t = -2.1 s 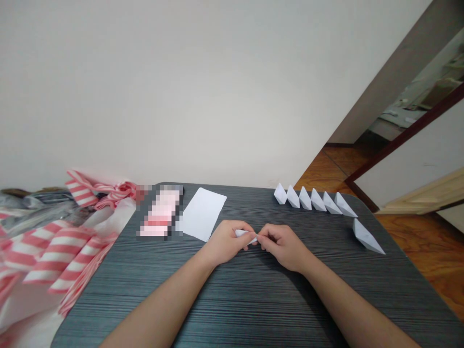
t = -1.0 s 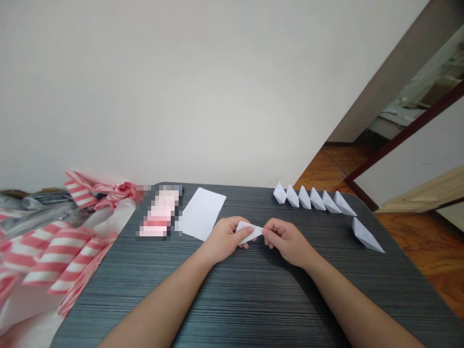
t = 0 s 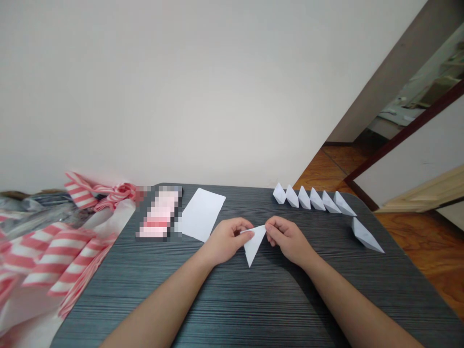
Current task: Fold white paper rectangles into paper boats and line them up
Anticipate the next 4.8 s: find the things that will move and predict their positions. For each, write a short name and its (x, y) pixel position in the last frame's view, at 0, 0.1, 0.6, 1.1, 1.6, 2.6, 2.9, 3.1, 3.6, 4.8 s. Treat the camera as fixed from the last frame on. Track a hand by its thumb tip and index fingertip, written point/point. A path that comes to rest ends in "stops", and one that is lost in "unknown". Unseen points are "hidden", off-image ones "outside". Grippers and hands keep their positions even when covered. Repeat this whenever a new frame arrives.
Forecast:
folded white paper: (254, 242) (254, 242) (256, 238) (257, 237) (256, 233) (250, 227) (251, 230) stops
left hand: (254, 233)/(255, 233) (254, 232)/(256, 235) (255, 230)/(255, 233) (263, 248)/(263, 231) (258, 238)/(257, 223) (254, 232)/(254, 226) (254, 234)/(254, 231) (255, 235)/(254, 231) (254, 234)/(253, 232) (256, 235)/(254, 235)
right hand: (267, 226)/(269, 235) (267, 226)/(268, 235) (261, 237)/(258, 236) (258, 239)/(260, 238) (260, 238)/(256, 225) (267, 229)/(258, 218) (263, 232)/(261, 239) (263, 231)/(263, 242) stops

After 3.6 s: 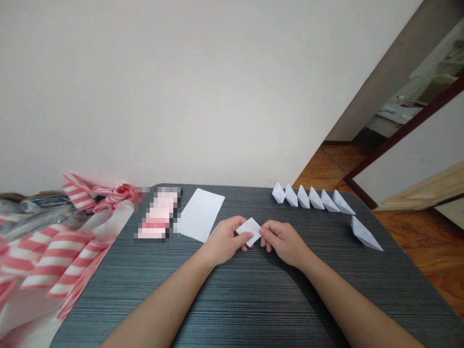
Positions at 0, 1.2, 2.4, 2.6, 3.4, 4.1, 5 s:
folded white paper: (250, 230) (252, 231) (258, 240) (256, 238) (254, 232) stops
left hand: (252, 234)/(252, 232) (254, 235)/(252, 236) (257, 244)/(255, 247) (256, 241)/(255, 242) (250, 224)/(252, 239) (252, 228)/(253, 239) (252, 227)/(255, 243)
right hand: (262, 231)/(263, 243) (262, 231)/(264, 242) (262, 228)/(263, 238) (263, 228)/(260, 234) (263, 229)/(266, 243) (263, 231)/(257, 230) (261, 234)/(259, 238)

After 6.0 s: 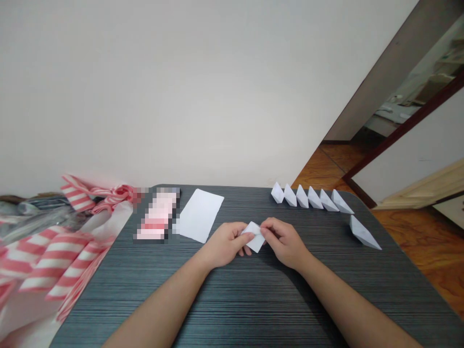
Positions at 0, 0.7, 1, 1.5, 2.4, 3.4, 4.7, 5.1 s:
left hand: (255, 235)/(257, 243) (254, 233)/(256, 241) (254, 233)/(256, 242) (254, 234)/(254, 245) (252, 229)/(251, 242) (250, 228)/(249, 242) (250, 226)/(249, 238) (247, 223)/(250, 233)
right hand: (263, 231)/(261, 236) (262, 231)/(257, 235) (262, 231)/(257, 235) (259, 233)/(257, 240) (261, 229)/(261, 239) (261, 230)/(265, 244) stops

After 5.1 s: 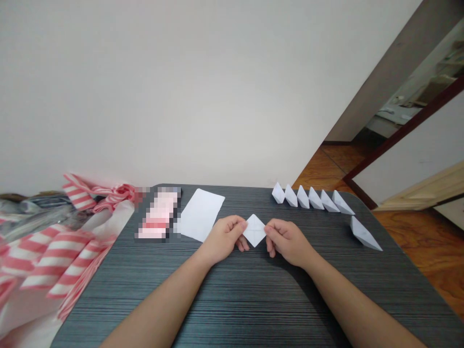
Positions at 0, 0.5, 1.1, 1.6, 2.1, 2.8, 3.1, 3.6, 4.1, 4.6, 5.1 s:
folded white paper: (254, 230) (258, 238) (257, 243) (253, 241) (250, 237) (249, 234) (252, 232) (252, 230) (252, 228) (252, 228) (249, 231)
left hand: (248, 222)/(250, 231) (251, 227)/(251, 238) (256, 236)/(255, 244) (256, 235)/(256, 242) (253, 229)/(252, 237) (254, 230)/(254, 240) (253, 230)/(257, 240) (259, 240)/(260, 240) (254, 231)/(256, 239) (254, 230)/(255, 240) (256, 236)/(257, 247)
right hand: (265, 229)/(268, 244) (268, 231)/(258, 226) (262, 233)/(254, 225) (260, 235)/(250, 233) (260, 242)/(251, 237) (260, 241)/(254, 243) (261, 235)/(262, 240) (262, 232)/(264, 238) (261, 232)/(259, 237) (260, 232)/(264, 245) (259, 234)/(261, 246)

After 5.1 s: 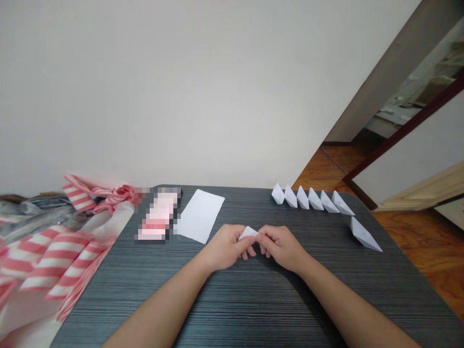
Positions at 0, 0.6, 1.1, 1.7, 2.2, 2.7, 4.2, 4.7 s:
left hand: (255, 238)/(257, 249) (252, 231)/(254, 244) (250, 228)/(254, 236) (252, 229)/(252, 239) (251, 229)/(251, 240) (251, 229)/(250, 239) (256, 237)/(263, 233) (257, 239)/(258, 231)
right hand: (258, 236)/(261, 248) (261, 232)/(264, 245) (261, 231)/(264, 241) (259, 235)/(263, 247) (263, 230)/(264, 240) (260, 234)/(264, 246) (258, 235)/(252, 230) (258, 236)/(250, 233)

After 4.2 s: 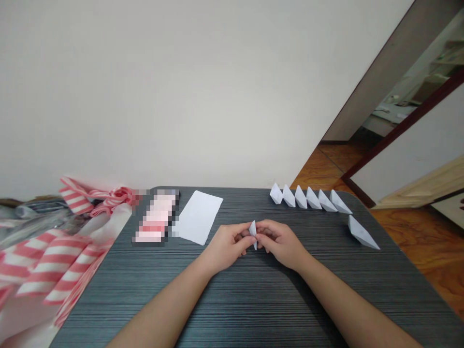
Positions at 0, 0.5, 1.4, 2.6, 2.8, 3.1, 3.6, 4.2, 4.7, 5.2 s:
left hand: (255, 238)/(262, 233) (256, 240)/(257, 232) (249, 233)/(249, 218) (257, 242)/(257, 249) (255, 243)/(256, 253) (257, 245)/(255, 256) (257, 248)/(255, 257) (256, 244)/(256, 255) (256, 240)/(255, 248) (252, 232)/(253, 242)
right hand: (257, 236)/(252, 231) (258, 237)/(250, 234) (264, 233)/(252, 230) (260, 234)/(262, 244) (258, 236)/(256, 240) (257, 237)/(254, 242) (257, 237)/(256, 244) stops

